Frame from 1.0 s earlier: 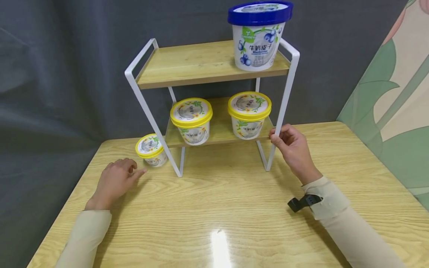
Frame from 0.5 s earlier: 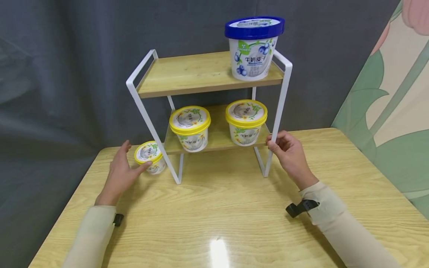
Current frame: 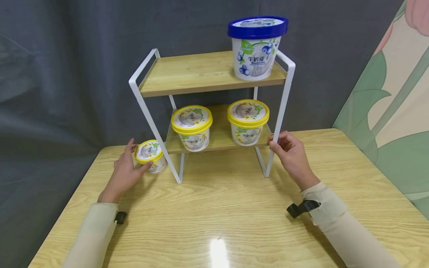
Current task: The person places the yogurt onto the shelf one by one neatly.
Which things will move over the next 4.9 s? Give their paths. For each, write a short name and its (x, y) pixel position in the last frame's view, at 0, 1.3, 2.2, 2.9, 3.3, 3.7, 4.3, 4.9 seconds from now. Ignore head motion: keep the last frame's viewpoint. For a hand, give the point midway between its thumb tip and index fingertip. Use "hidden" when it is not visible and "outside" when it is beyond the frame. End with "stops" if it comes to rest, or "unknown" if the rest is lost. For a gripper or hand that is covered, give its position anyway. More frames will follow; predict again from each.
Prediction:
white yogurt cup with yellow lid: (151, 156) (149, 159) (148, 159) (145, 156) (139, 149) (118, 143) (132, 144) (137, 81)
left hand: (146, 150) (145, 154) (149, 156) (146, 154) (137, 146) (119, 140) (129, 136) (127, 72)

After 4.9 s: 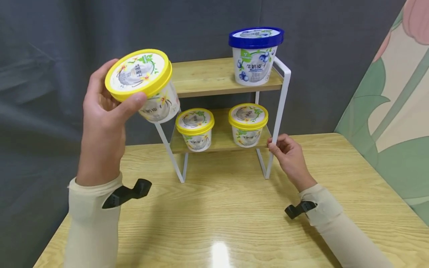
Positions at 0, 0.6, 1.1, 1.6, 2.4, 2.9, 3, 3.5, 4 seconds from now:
white yogurt cup with yellow lid: (145, 86) (160, 70) (177, 66) (184, 65) stops
left hand: (137, 78) (155, 58) (173, 49) (179, 48) (173, 46) (156, 78) (156, 94) (195, 168) unknown

